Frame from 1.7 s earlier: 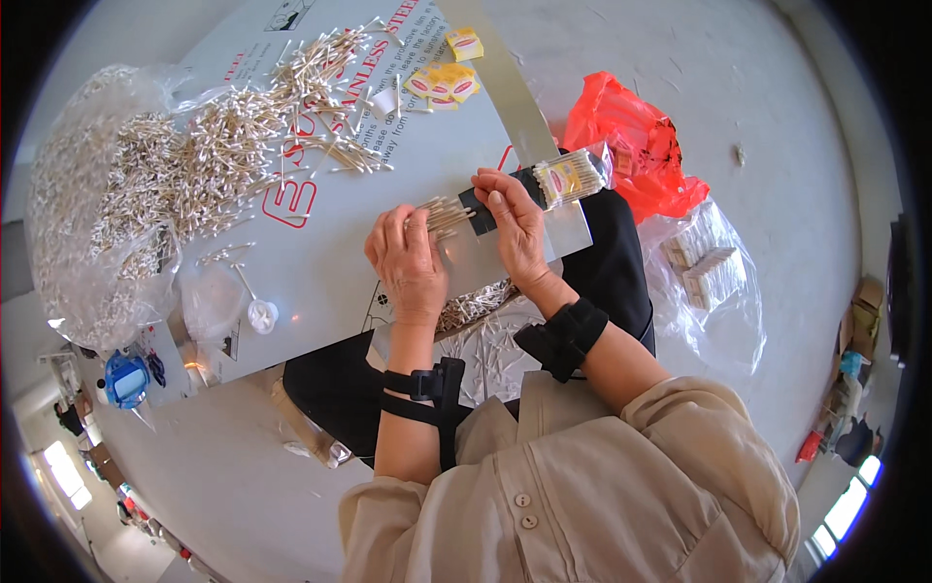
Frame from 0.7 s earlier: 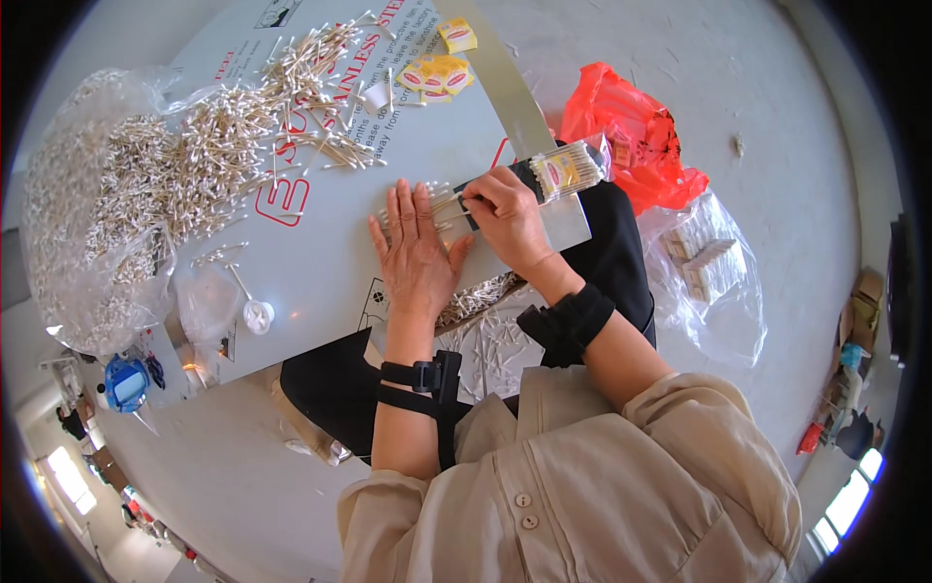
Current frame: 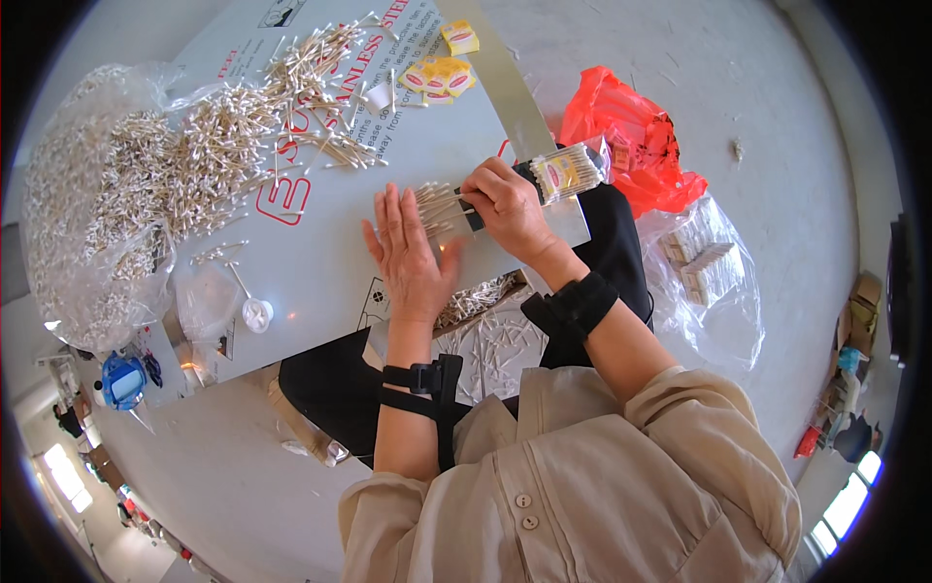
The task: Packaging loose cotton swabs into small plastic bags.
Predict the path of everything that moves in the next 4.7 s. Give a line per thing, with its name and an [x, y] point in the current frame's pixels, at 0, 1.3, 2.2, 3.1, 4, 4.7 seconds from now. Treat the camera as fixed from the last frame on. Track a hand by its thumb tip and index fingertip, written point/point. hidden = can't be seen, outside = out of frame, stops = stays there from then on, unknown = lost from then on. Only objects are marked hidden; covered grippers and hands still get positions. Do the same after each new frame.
bunch of wooden cotton swabs: [435, 207] [414, 217] [414, 217] [427, 211] [444, 204] [438, 215]
left hand: [460, 235]/[408, 190] [419, 264]/[418, 259] [357, 236]/[356, 229] [387, 197]/[374, 172] [457, 229]/[419, 176] [390, 209]/[370, 178]
right hand: [469, 196]/[470, 191] [485, 230]/[485, 221] [464, 184]/[455, 166] [450, 164]/[435, 147] [484, 159]/[461, 148] [478, 174]/[456, 154]

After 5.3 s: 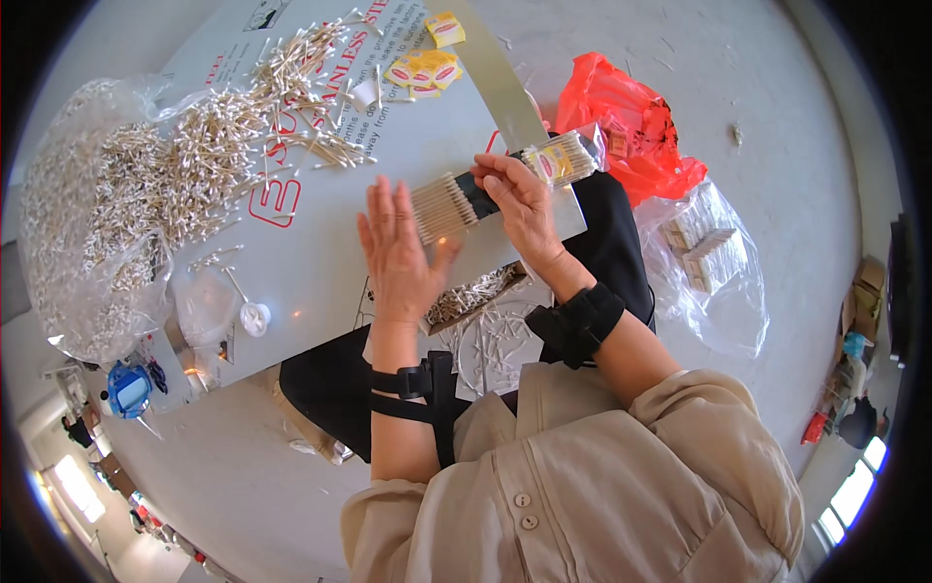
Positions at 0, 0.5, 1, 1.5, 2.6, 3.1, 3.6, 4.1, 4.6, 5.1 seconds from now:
bunch of wooden cotton swabs: [440, 206] [448, 208] [448, 207] [451, 208] [450, 209] [450, 208] [451, 208] [449, 217] [443, 213] [472, 198]
right hand: [487, 176]/[475, 160] [483, 213]/[477, 209] [484, 216]/[477, 208] [490, 215]/[477, 206] [482, 202]/[464, 193] [479, 194]/[462, 188] [473, 188]/[460, 183] [444, 144]/[443, 139] [451, 191]/[442, 161] [543, 179]/[548, 124]

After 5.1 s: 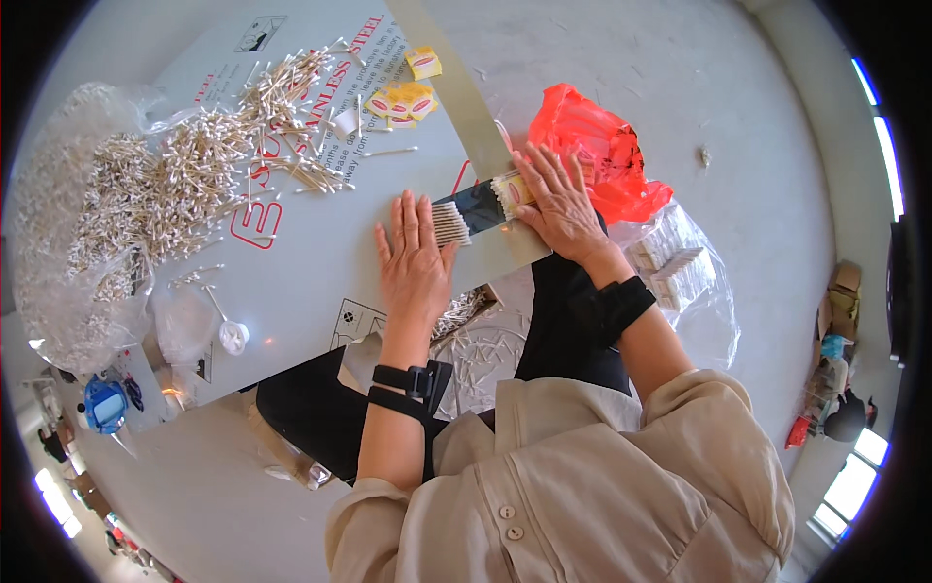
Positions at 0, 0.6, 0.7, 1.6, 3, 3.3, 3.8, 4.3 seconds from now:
small clear swab bag with yellow label: [517, 191] [514, 193] [514, 193] [510, 193] [523, 185] [525, 187] [529, 183] [535, 180]
bunch of wooden cotton swabs: [446, 224] [486, 201] [487, 200] [472, 208] hidden hidden hidden hidden
dark blue patterned plastic strip: [478, 207] [478, 207] [478, 207] [452, 210] [509, 207] stops
left hand: [451, 242]/[420, 198] [494, 218]/[461, 174] [495, 218]/[463, 175] [441, 196]/[417, 166] [477, 192]/[456, 172] [484, 200]/[462, 185] [468, 186]/[467, 180] [479, 195]/[468, 185]
right hand: [513, 206]/[519, 154] [516, 209]/[518, 159] [515, 209]/[516, 160] [553, 172]/[548, 155] [524, 173]/[520, 158] [532, 176]/[529, 159] stops

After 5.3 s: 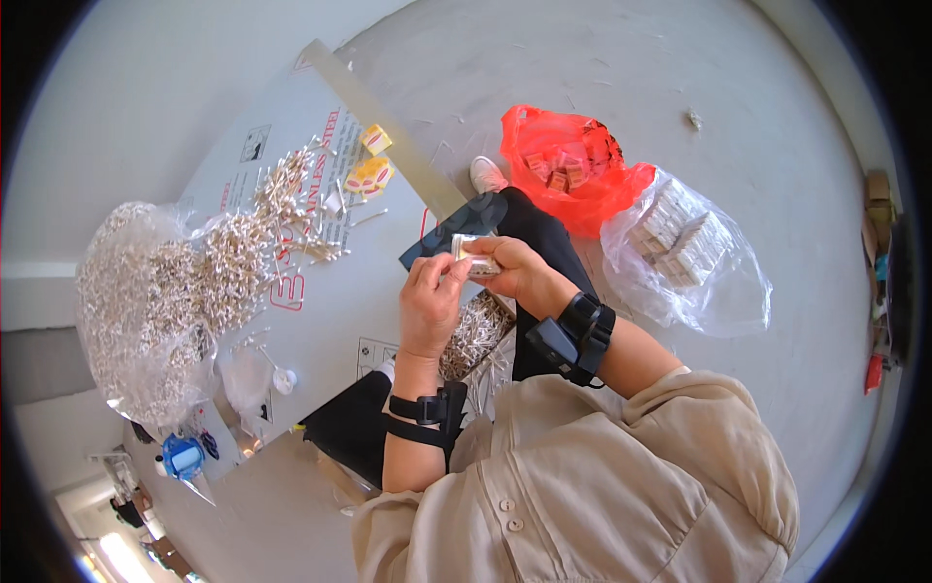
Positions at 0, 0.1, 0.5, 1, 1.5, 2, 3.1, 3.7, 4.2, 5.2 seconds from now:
small clear swab bag with yellow label: [475, 255] [463, 273] [431, 284] [429, 285] [426, 283] [422, 279] [428, 284] [427, 290] [421, 290] [432, 287]
left hand: [459, 278]/[468, 259] [448, 289]/[454, 277] [413, 291]/[409, 287] [419, 278]/[421, 277] [422, 289]/[419, 275] [420, 293]/[412, 295] [418, 300]/[422, 281] [414, 297]/[413, 291] [409, 297]/[410, 296] [447, 321]/[422, 275]
right hand: [466, 237]/[458, 242] [454, 252]/[447, 258] [433, 281]/[428, 266] [430, 277]/[432, 275] [442, 280]/[430, 269] [441, 281]/[442, 276] [438, 281]/[440, 278] [443, 286]/[440, 277] [439, 288]/[435, 281] [454, 322]/[454, 314]

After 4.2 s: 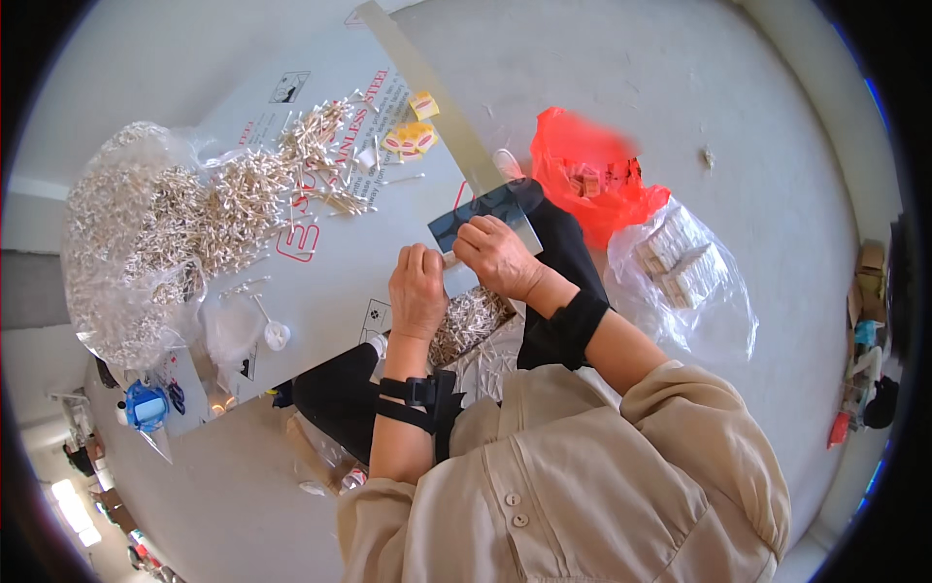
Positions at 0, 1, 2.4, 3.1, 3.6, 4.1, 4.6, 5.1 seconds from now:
small clear swab bag with yellow label: [449, 259] [454, 261] [437, 357] [433, 317] [443, 274] stops
left hand: [432, 266]/[435, 264] [460, 299]/[446, 247] [422, 339]/[418, 346] [399, 316]/[397, 325] [422, 276]/[420, 281] [423, 274]/[421, 279] [429, 273]/[425, 272] [434, 271]/[429, 269]
right hand: [467, 261]/[465, 253] [469, 299]/[471, 291] [450, 334]/[452, 331] [460, 301]/[450, 288] [459, 258]/[452, 256] [460, 255]/[457, 255] [454, 267]/[453, 261] [446, 269]/[451, 262]

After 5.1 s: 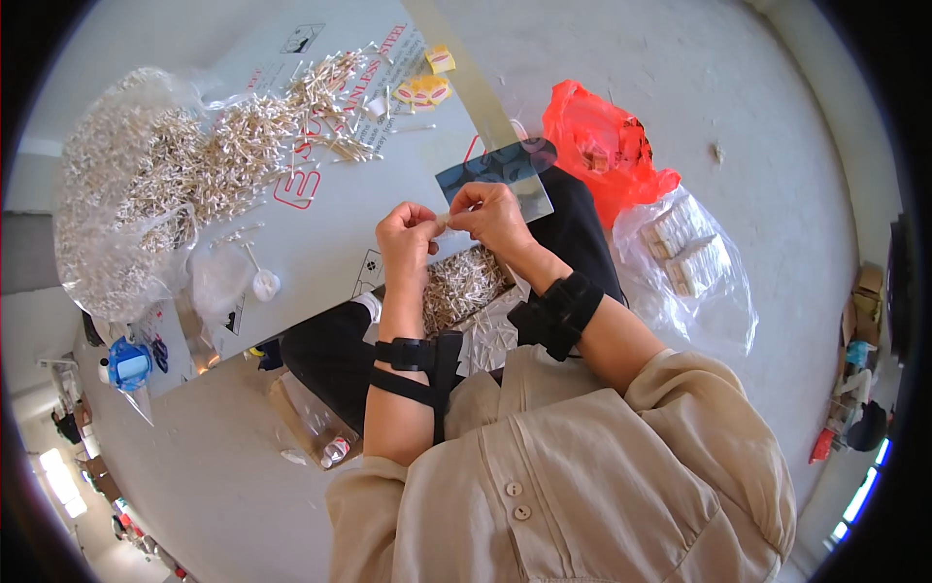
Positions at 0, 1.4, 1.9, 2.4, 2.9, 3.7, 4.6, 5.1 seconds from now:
small clear swab bag with yellow label: [443, 223] [446, 230] [433, 246] [410, 219] [427, 267] [447, 296] [447, 283] [433, 262]
left hand: [440, 223]/[434, 221] [416, 243]/[407, 233] [417, 245]/[407, 254] [396, 261]/[385, 267] [470, 298]/[417, 221] [498, 307]/[467, 261] [498, 295]/[474, 257] [472, 266]/[453, 244]
right hand: [452, 222]/[457, 216] [465, 224]/[470, 216] [458, 243]/[464, 235] [478, 217]/[457, 246] [445, 286]/[432, 262] [447, 282]/[430, 259] [447, 285]/[440, 265] [452, 289]/[454, 276]

